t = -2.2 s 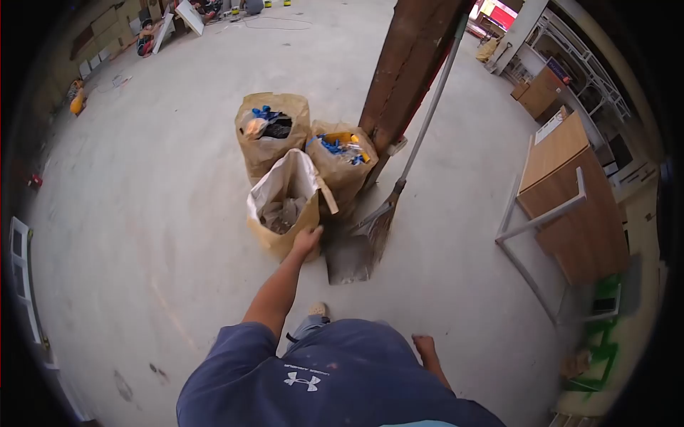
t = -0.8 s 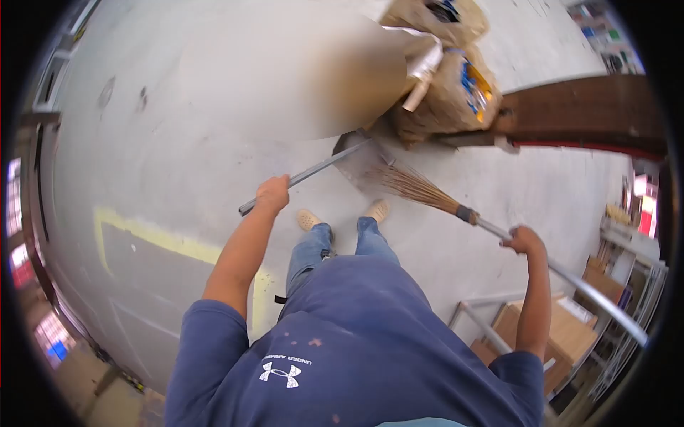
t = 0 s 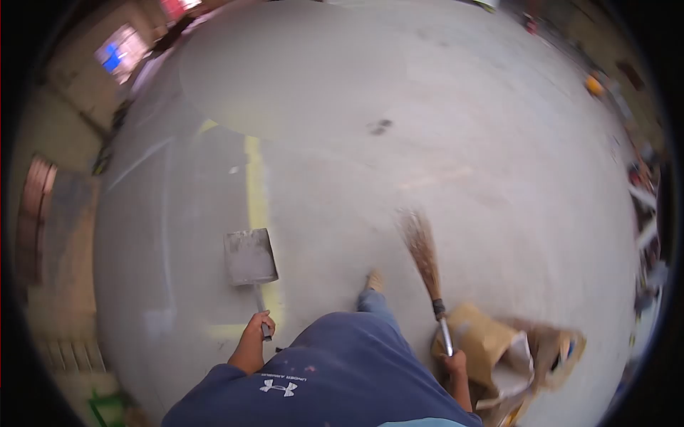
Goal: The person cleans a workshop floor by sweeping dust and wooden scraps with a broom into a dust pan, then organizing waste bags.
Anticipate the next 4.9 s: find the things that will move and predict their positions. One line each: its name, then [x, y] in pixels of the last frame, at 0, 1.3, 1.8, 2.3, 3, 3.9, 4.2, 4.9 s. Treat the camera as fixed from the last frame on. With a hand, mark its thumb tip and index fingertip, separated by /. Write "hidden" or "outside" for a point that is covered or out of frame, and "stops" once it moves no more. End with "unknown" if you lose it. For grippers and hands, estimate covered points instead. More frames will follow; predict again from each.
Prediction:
stick broom with metal handle: [439, 309] [301, 77] [265, 38] [269, 22] [258, 13] outside outside outside
long-handled metal dustpan: [251, 257] [235, 106] [230, 66] [231, 42] [223, 29] [219, 12] [220, 11] [217, 2]
left hand: [268, 309]/[264, 320] [242, 109]/[242, 113] [241, 64]/[241, 68] [232, 39]/[233, 42] [222, 27]/[222, 28] [223, 10]/[221, 9] [223, 8]/[222, 8] outside
right hand: [440, 355]/[448, 354] [315, 87]/[323, 88] [282, 38]/[285, 39] [273, 24]/[277, 25] [265, 10]/[269, 10] outside outside outside

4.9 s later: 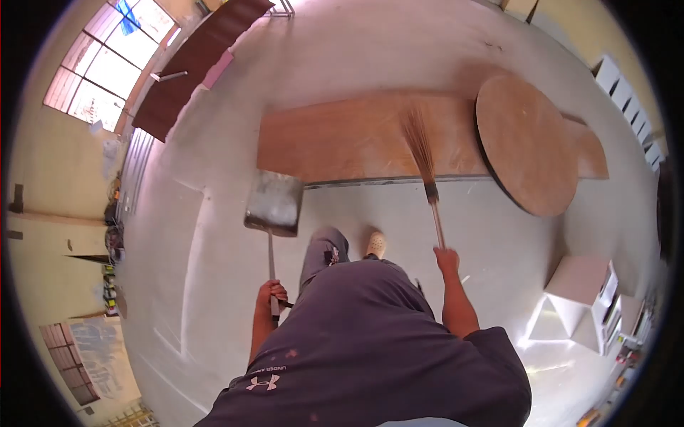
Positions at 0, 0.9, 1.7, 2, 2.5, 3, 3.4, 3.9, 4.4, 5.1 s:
stick broom with metal handle: [432, 192] [423, 95] [467, 30] [471, 30] [500, 30] [502, 16] [485, 0] outside outside [482, 4]
long-handled metal dustpan: [274, 203] [311, 50] outside outside outside outside outside stops
left hand: [277, 280]/[269, 289] [299, 84]/[294, 84] outside outside outside outside stops
right hand: [432, 251]/[441, 256] [416, 121]/[423, 135] [458, 44]/[462, 50] [465, 36]/[470, 41] [488, 33]/[488, 35] [504, 15]/[506, 20] outside/[499, 2] outside outside [495, 2]/[501, 5]

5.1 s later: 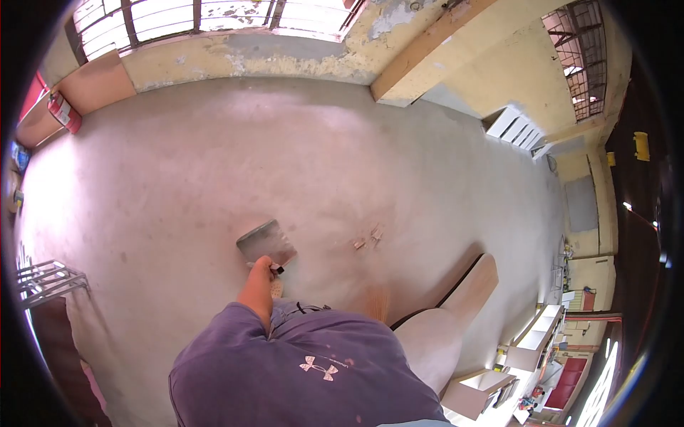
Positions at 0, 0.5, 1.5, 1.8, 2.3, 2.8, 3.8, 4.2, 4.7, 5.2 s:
stick broom with metal handle: [378, 309] [401, 325] [450, 286] [453, 284] [434, 269] [438, 285] [429, 309] [390, 252] [440, 245] [381, 240]
long-handled metal dustpan: [265, 244] [279, 252] [376, 264] [398, 250] [408, 242] [397, 238] [406, 203] [400, 192] [396, 191] [388, 183]
left hand: [271, 263]/[272, 262] [261, 279]/[259, 281] [367, 271]/[364, 270] [391, 256]/[390, 255] [401, 248]/[401, 249] [389, 253]/[392, 253] [391, 199]/[388, 199] [388, 193]/[387, 194] [380, 181]/[378, 180] [377, 186]/[377, 185]
right hand: [411, 340]/[420, 340] [382, 363]/[388, 364] [455, 323]/[457, 318] [460, 321]/[462, 315] [449, 298]/[449, 289] [464, 321]/[461, 310] [412, 335]/[417, 333] [389, 292]/[389, 288] [426, 276]/[432, 273] [385, 286]/[386, 276]

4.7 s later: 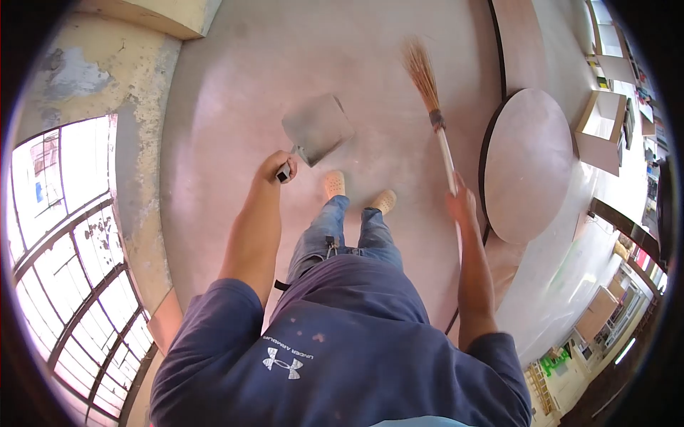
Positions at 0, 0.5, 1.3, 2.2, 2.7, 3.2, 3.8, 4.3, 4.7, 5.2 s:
stick broom with metal handle: [437, 120] [370, 197] [408, 208] [372, 181] [366, 229] [310, 231] [380, 147] [307, 223] [387, 235] [305, 223]
long-handled metal dustpan: [318, 129] [303, 134] [316, 144] [275, 147] [266, 143] [269, 142] [253, 155] [242, 152] stops
left hand: [293, 156]/[291, 159] [299, 158]/[298, 160] [292, 167]/[287, 171] [248, 169]/[247, 173] [252, 169]/[250, 176] [257, 169]/[256, 177] [225, 185]/[221, 187] [229, 177]/[226, 185] [229, 180]/[225, 189] [232, 179]/[231, 189]
right hand: [451, 196]/[457, 174] [414, 255]/[409, 234] [405, 262]/[415, 244] [367, 245]/[377, 227] [356, 306]/[369, 288] [321, 293]/[329, 274] [378, 217]/[389, 196] [332, 300]/[336, 277] [364, 293]/[381, 280] [330, 300]/[335, 276]

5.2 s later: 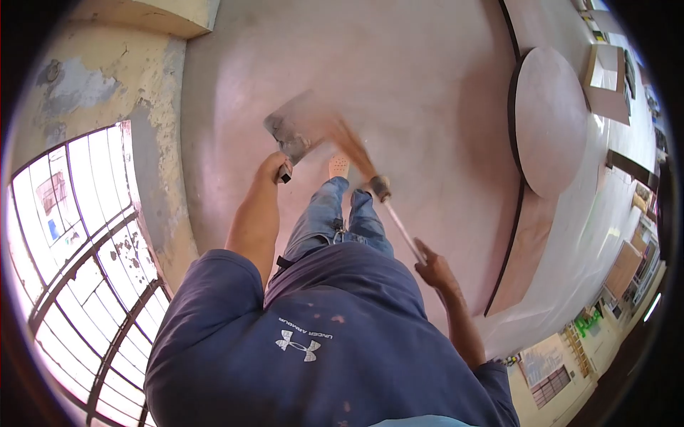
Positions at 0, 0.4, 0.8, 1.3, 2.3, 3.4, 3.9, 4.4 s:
stick broom with metal handle: [381, 189] [397, 109] [380, 176] [502, 101] [511, 95] [405, 90] [489, 141] [370, 120]
long-handled metal dustpan: [299, 126] [296, 129] [288, 128] [331, 79] [410, 4] [368, 11] [374, 15] [370, 28]
left hand: [287, 156]/[288, 167] [288, 161]/[289, 167] [276, 155]/[280, 170] [295, 116]/[293, 126] [390, 12]/[390, 17] [335, 18]/[331, 16] [322, 16]/[317, 12] [341, 32]/[339, 30]
right hand: [420, 265]/[419, 239] [430, 175]/[428, 150] [435, 244]/[429, 219] [496, 164]/[505, 149] [510, 153]/[517, 139] [418, 158]/[420, 139] [457, 196]/[473, 187] [364, 205]/[374, 183]

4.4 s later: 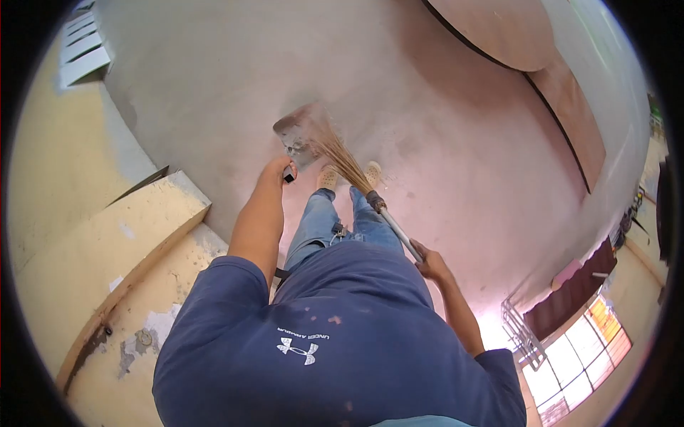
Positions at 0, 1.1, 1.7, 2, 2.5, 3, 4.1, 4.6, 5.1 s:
stick broom with metal handle: [376, 201] [421, 215] [339, 220] [409, 222] [357, 203] [411, 212] [532, 261] [562, 265] [595, 258]
long-handled metal dustpan: [303, 135] [302, 136] [297, 134] [301, 134] [301, 133] [325, 135] [566, 177] [605, 222] [620, 228]
left hand: [292, 159]/[290, 163] [283, 152]/[278, 154] [287, 151]/[282, 151] [289, 149]/[283, 149] [287, 150]/[282, 151] [282, 162]/[275, 173] [557, 159]/[557, 159] [609, 204]/[609, 204] [622, 218]/[622, 219]
right hand: [421, 263]/[416, 240] [416, 294]/[426, 273] [356, 286]/[363, 265] [404, 303]/[416, 280] [367, 263]/[374, 242] [399, 293]/[409, 279] [510, 275]/[504, 277] [550, 271]/[546, 272] [583, 269]/[580, 270]

